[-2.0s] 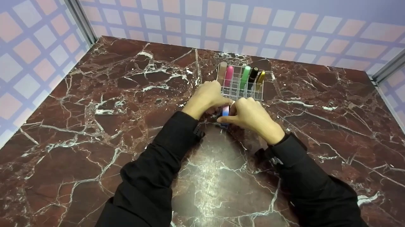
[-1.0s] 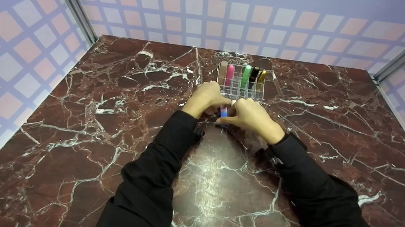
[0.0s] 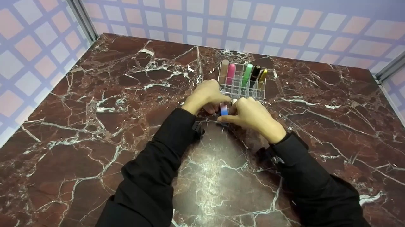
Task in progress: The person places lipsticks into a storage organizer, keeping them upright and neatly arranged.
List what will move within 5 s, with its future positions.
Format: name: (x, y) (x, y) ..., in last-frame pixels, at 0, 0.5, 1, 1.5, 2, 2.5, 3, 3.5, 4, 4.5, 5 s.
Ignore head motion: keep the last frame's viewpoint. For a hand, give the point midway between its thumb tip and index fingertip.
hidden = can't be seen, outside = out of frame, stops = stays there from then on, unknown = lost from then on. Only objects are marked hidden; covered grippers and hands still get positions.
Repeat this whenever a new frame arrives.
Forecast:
pink and blue gradient lipstick: (224, 112) (224, 111) (224, 109) (225, 107) (227, 101) (231, 96) (235, 94) (238, 93) (238, 91) (239, 88) (240, 87)
left hand: (221, 100) (221, 99) (223, 99) (223, 98) (224, 94) (227, 86) (230, 85) (232, 84) (233, 82) (234, 78) (238, 78)
right hand: (223, 120) (224, 118) (224, 117) (226, 115) (225, 108) (234, 97) (248, 101) (247, 101) (245, 99) (241, 97) (239, 96)

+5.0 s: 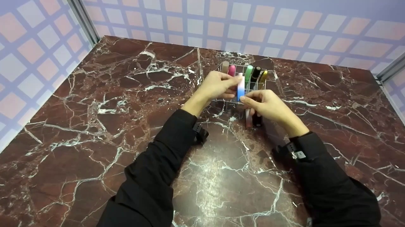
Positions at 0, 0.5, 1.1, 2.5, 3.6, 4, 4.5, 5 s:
pink and blue gradient lipstick: (240, 88) (240, 83) (240, 75) stops
left hand: (238, 79) (238, 75) (239, 65) (243, 67) (239, 73) (238, 74) stops
right hand: (240, 97) (240, 94) (241, 84) (241, 79) (239, 79) (239, 79) (239, 81) (252, 92)

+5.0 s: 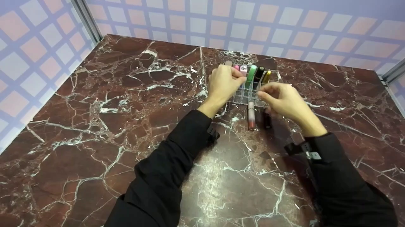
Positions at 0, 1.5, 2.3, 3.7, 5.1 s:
black lipstick: (267, 119) (265, 117) (263, 99) (262, 95) (259, 95)
left hand: (242, 77) (247, 91) (252, 85) (259, 84) (256, 84)
right hand: (255, 92) (266, 124) (264, 111) (260, 108) (257, 106)

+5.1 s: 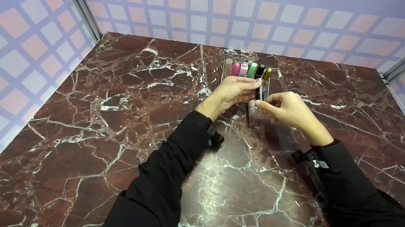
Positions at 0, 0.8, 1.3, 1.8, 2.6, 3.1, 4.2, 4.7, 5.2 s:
black lipstick: (259, 92) (263, 85) (265, 81) (268, 79) (269, 79) (267, 82) (265, 86) stops
left hand: (257, 82) (261, 72) (264, 67) (270, 66) (271, 68) (268, 71) (265, 76) (264, 77) (263, 79)
right hand: (257, 104) (260, 96) (261, 91) (265, 86) (266, 85) (265, 86) (264, 89) stops

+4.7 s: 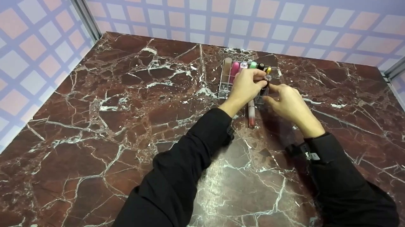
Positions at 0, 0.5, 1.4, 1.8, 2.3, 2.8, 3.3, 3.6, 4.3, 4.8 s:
left hand: (264, 76) (263, 78) (256, 85) (251, 90) (250, 95) (248, 103) stops
right hand: (263, 89) (263, 90) (257, 102) (253, 115) (252, 122) stops

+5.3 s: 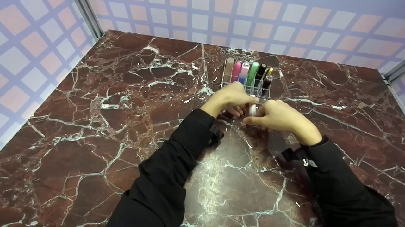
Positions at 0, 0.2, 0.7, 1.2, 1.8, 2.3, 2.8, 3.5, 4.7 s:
white and red gradient lip gloss tube: (252, 110) (252, 108) (250, 97) (248, 89) (248, 83) (245, 75) (246, 71) (246, 74) (245, 79)
left hand: (251, 102) (250, 101) (251, 90) (248, 81) (248, 73) (247, 63) (248, 59) (247, 65) (245, 72)
right hand: (252, 122) (251, 119) (248, 110) (246, 103) (246, 93) (247, 83) (248, 81) (249, 91) (250, 95)

